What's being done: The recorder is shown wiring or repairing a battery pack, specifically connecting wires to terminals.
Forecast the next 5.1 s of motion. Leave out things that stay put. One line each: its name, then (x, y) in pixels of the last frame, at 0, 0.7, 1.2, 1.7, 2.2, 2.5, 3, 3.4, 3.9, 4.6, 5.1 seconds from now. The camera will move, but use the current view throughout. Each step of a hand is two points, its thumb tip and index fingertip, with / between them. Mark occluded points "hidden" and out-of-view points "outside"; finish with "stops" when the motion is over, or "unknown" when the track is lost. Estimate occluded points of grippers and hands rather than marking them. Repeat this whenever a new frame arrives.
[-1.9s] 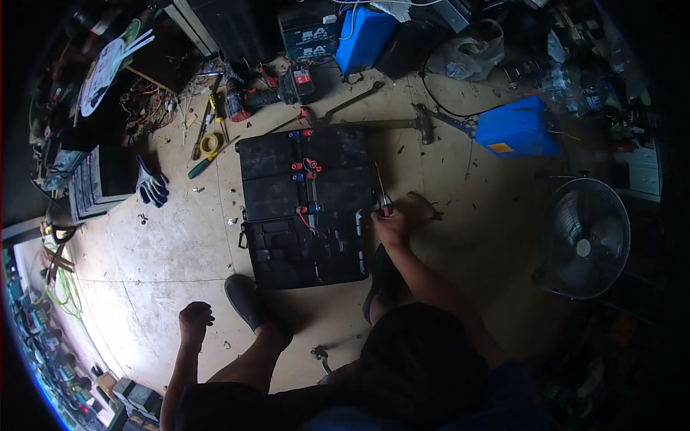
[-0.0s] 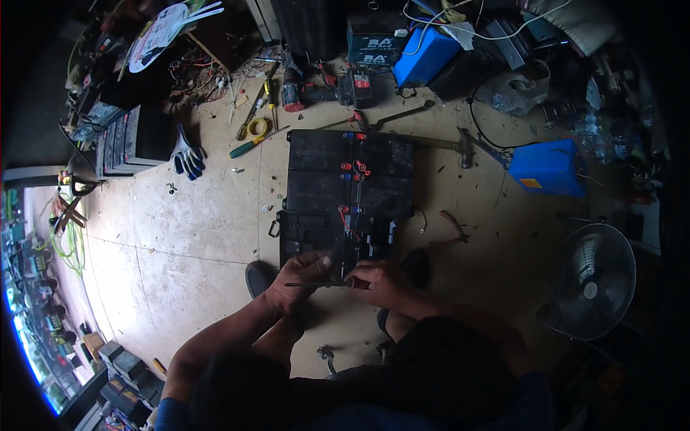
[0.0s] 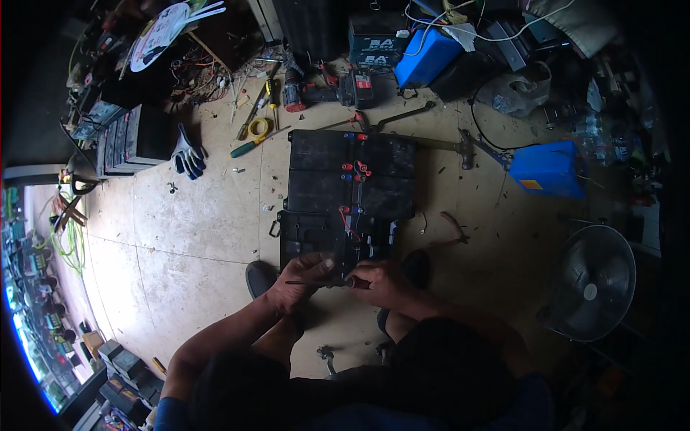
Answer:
red-handled screwdriver: (336, 283) (434, 199) (426, 203) (440, 201) (397, 181) (369, 198) (388, 216) (384, 226) (377, 233) (382, 227) (390, 216)
black jumper wire with red terminal cap: hidden (319, 261) (298, 241) (286, 186) (285, 178) stops
gray jumper wire with ring terminals: hidden hidden hidden hidden (373, 188) (342, 205) (327, 201) (325, 202) (319, 193) stops
left hand: (332, 262)/(339, 260) (305, 252)/(309, 253) (283, 229)/(290, 230) (293, 172)/(291, 172) (287, 162)/(285, 159) (349, 211)/(351, 212) (327, 195)/(337, 200) (330, 196)/(337, 216) (327, 188)/(340, 200) (330, 191)/(338, 206) (331, 185)/(337, 193)
right hand: (351, 287)/(350, 279) (419, 214)/(424, 224) (418, 216)/(425, 219) (432, 219)/(431, 223) (379, 202)/(379, 200) (354, 224)/(354, 223) (396, 250)/(399, 221) (395, 259)/(396, 230) (393, 262)/(391, 233) (410, 245)/(402, 227) (417, 238)/(412, 224)

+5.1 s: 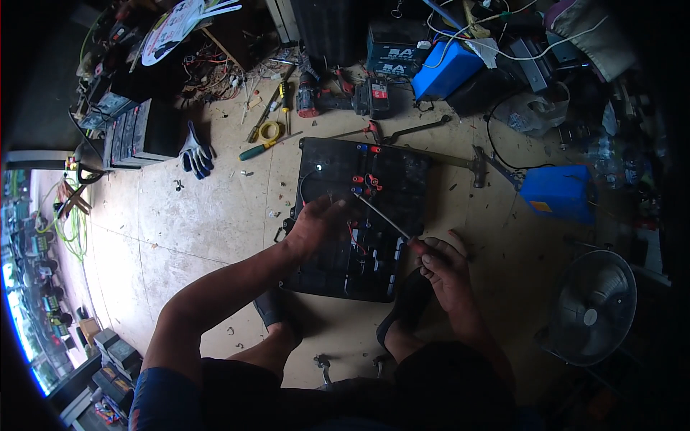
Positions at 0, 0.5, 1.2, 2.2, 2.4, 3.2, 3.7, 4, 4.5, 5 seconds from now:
red-handled screwdriver: (402, 234) (398, 235) (397, 230) (393, 193) (384, 184) (358, 166) stops
left hand: (345, 197)/(351, 206) (352, 214)/(354, 217) (347, 223)/(352, 217) (364, 198)/(360, 203) (363, 202)/(357, 205) (368, 198)/(365, 206) (370, 197)/(362, 208) (370, 198)/(362, 210) (365, 192)/(363, 205) (367, 194)/(360, 204)
right hand: (427, 259)/(424, 243) (418, 260)/(420, 241) (417, 258)/(423, 236) (410, 210)/(412, 192) (400, 198)/(398, 179) (359, 165)/(352, 136) (359, 170)/(357, 137) (367, 168)/(357, 133) stops

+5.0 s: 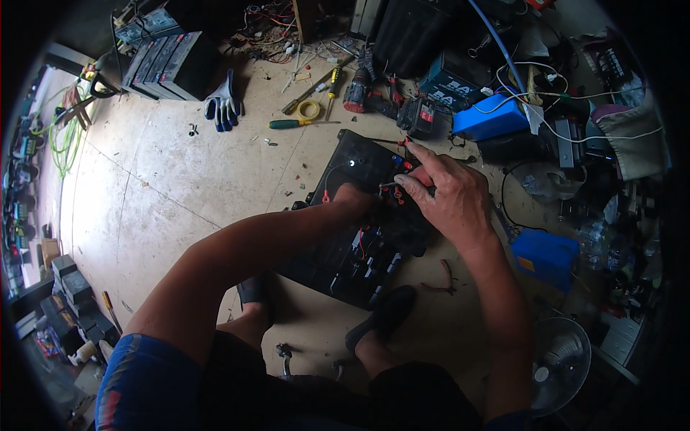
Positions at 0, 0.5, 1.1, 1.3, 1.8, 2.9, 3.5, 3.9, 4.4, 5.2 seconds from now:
red-handled screwdriver: (404, 180) (405, 181) (403, 182) (404, 181) (403, 183) (403, 180) (401, 179) (399, 179) (402, 177) (467, 208)
left hand: (381, 202)/(371, 210) (375, 216)/(373, 207) (367, 217)/(373, 208) (367, 215)/(377, 202) (367, 216)/(378, 202) (368, 217)/(381, 202) (362, 222)/(382, 202) (363, 223)/(382, 201) (373, 216)/(381, 206) (297, 170)/(298, 161)
right hand: (411, 185)/(418, 148) (415, 187)/(418, 148) (403, 190)/(407, 151) (406, 188)/(411, 153) (407, 193)/(409, 154) (418, 186)/(415, 150) (404, 189)/(407, 157) (401, 187)/(402, 164) (404, 175)/(414, 156) (511, 232)/(515, 214)

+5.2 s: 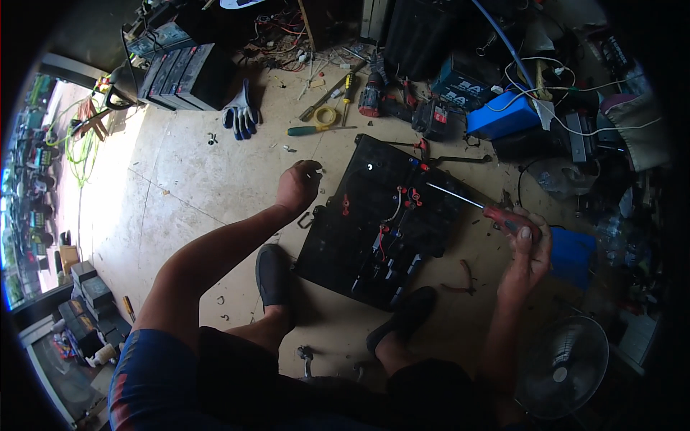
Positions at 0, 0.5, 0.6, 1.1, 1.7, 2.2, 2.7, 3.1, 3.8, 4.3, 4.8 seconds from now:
red-handled screwdriver: (484, 209) (473, 228) (471, 231) (449, 239) (442, 239) (424, 249) (434, 238) (449, 233) stops
small metal terminal screw: hidden hidden hidden (361, 207) (367, 211) (364, 211) (394, 202) (408, 191) (403, 189) (401, 198) (401, 195)
left hand: (318, 175)/(319, 166) (319, 171)/(319, 168) (315, 173)/(311, 172) (354, 207)/(363, 208) (363, 209)/(372, 209) (359, 210)/(365, 209) (391, 198)/(391, 200) (387, 230)/(384, 221) (389, 199)/(386, 199) (385, 205)/(381, 195) (383, 202)/(379, 193)
right hand: (527, 231)/(531, 214) (517, 250)/(517, 235) (514, 251)/(515, 234) (501, 262)/(500, 242) (489, 264)/(494, 244) (454, 288)/(460, 278) (463, 257)/(456, 250) (478, 255)/(471, 249) (481, 255)/(478, 250) (475, 255)/(474, 249) (473, 253)/(472, 245)

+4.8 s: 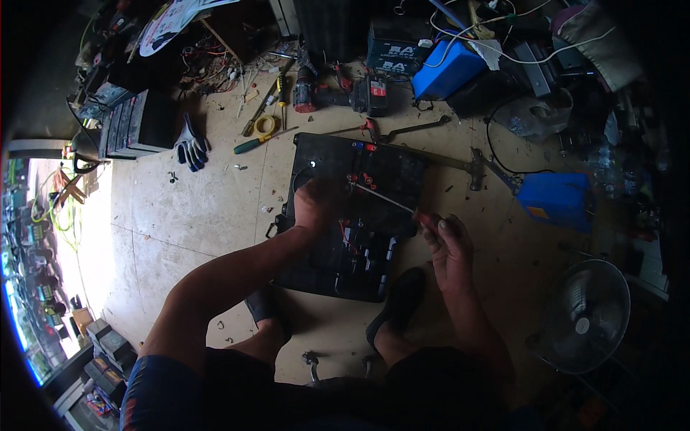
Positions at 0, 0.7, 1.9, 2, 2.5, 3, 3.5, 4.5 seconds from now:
red-handled screwdriver: (408, 209) (403, 209) (394, 206) (394, 206) (394, 203) (386, 199) (366, 192) (352, 185)
left hand: (340, 194)/(335, 186) (343, 195)/(341, 190) (350, 199)/(345, 192) (347, 195)/(345, 192) (345, 197)/(346, 204) (348, 200)/(348, 205) (352, 197)/(349, 207) (357, 203)/(356, 209)
right hand: (445, 224)/(443, 215) (435, 221)/(437, 213) (416, 225)/(426, 211) (414, 225)/(425, 211) (413, 220)/(425, 207) (395, 213)/(401, 197) (374, 205)/(371, 189) (354, 195)/(345, 177)

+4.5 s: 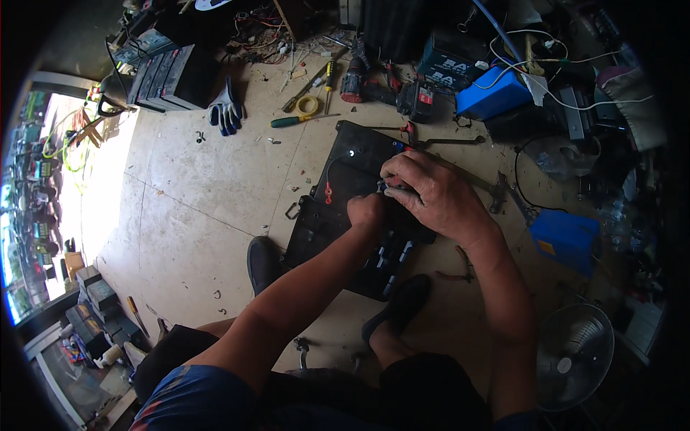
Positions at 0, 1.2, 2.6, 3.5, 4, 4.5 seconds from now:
right hand: (394, 192)/(391, 173) (396, 186)/(395, 148) (405, 188)/(401, 154) (404, 184)/(404, 151) (392, 178)/(399, 152) (395, 183)/(397, 155)

